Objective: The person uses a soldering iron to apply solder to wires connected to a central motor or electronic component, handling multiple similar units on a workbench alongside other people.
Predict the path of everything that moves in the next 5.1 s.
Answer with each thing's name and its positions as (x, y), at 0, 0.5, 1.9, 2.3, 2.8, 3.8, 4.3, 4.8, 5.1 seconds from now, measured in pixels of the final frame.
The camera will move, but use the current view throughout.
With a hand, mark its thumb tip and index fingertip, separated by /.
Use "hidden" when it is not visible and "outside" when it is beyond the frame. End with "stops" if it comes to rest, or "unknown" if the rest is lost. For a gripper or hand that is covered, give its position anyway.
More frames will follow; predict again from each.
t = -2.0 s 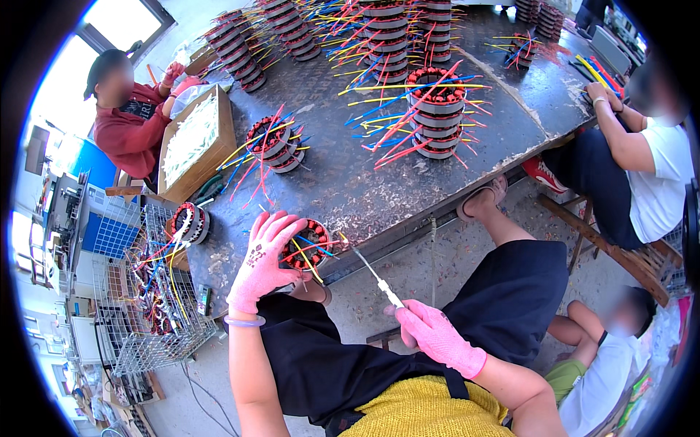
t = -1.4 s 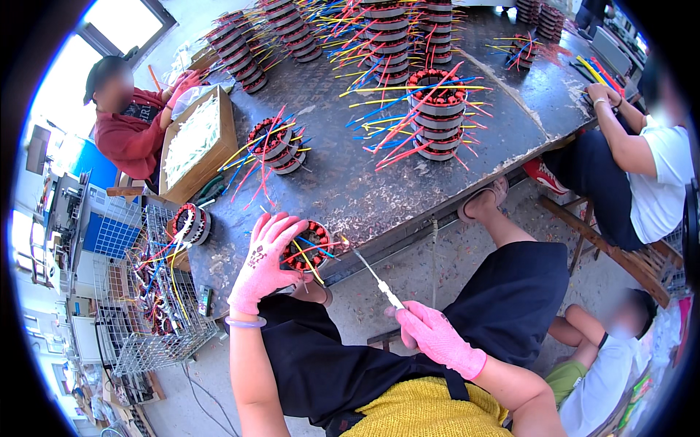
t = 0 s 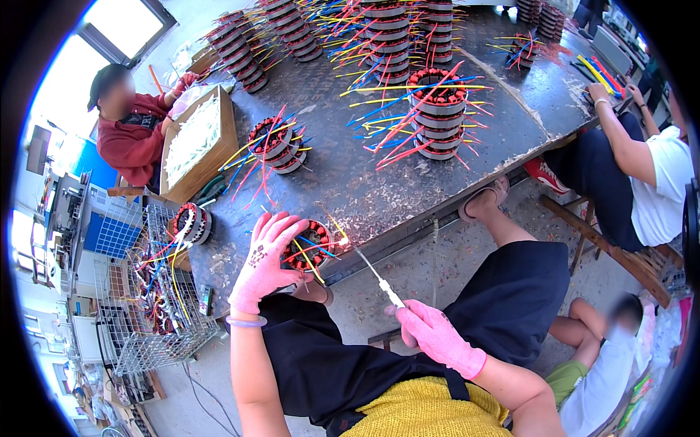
white-handled soldering torch: (390, 293) (422, 285) (463, 281) (466, 281) (464, 282) (464, 283) (473, 275) (487, 256) (487, 254)
red-wound stator with colored wires: (305, 246) (304, 249) (338, 308) (317, 285) (309, 289) (311, 282) (268, 198) (264, 126) (263, 131)
left hand: (305, 280)/(307, 223) (319, 283)/(301, 228) (347, 381)/(336, 254) (339, 313)/(302, 251) (330, 308)/(284, 264) (333, 307)/(291, 253) (293, 229)/(252, 170) (283, 145)/(249, 115) (280, 149)/(247, 120)
right hand: (401, 315)/(389, 315) (434, 309)/(416, 310) (477, 304)/(454, 305) (478, 303)/(454, 306) (475, 305)/(454, 306) (476, 307)/(454, 307) (486, 298)/(464, 299) (497, 279)/(478, 288) (497, 277)/(476, 285)

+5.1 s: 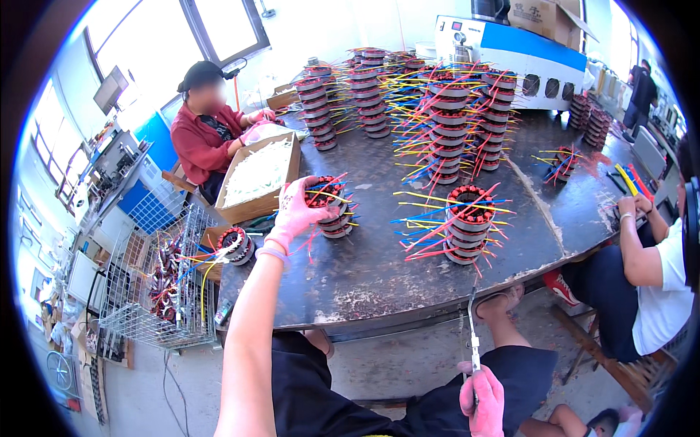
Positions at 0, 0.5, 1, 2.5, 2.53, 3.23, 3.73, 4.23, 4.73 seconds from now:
white-handled soldering torch: (476, 350) (473, 352) (482, 355) (393, 371) (396, 370) (395, 362) stops
red-wound stator with colored wires: (470, 204) (470, 204) (470, 204) (333, 295) stops
left hand: (333, 215)/(312, 179) (334, 213)/(324, 180) (350, 193)/(345, 159) (341, 319)/(335, 267) (342, 318)/(336, 267) (351, 315)/(330, 264) (340, 323)/(330, 266) (334, 319)/(327, 266) (335, 317)/(327, 265)
right hand: (478, 370)/(460, 373) (476, 374)/(457, 373) (483, 378)/(465, 373) (398, 388)/(389, 387) (399, 388)/(389, 386) (394, 377)/(383, 376) stops

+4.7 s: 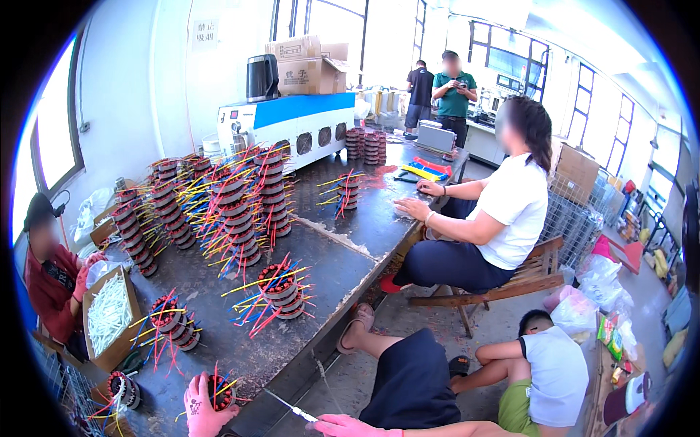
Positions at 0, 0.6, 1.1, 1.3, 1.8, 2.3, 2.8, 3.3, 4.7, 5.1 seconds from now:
right hand: (311, 423)/(304, 430) (312, 422)/(307, 429) (314, 423)/(308, 430) (313, 426)/(309, 433) (323, 428)/(317, 433) (326, 432)/outside (323, 432)/outside stops

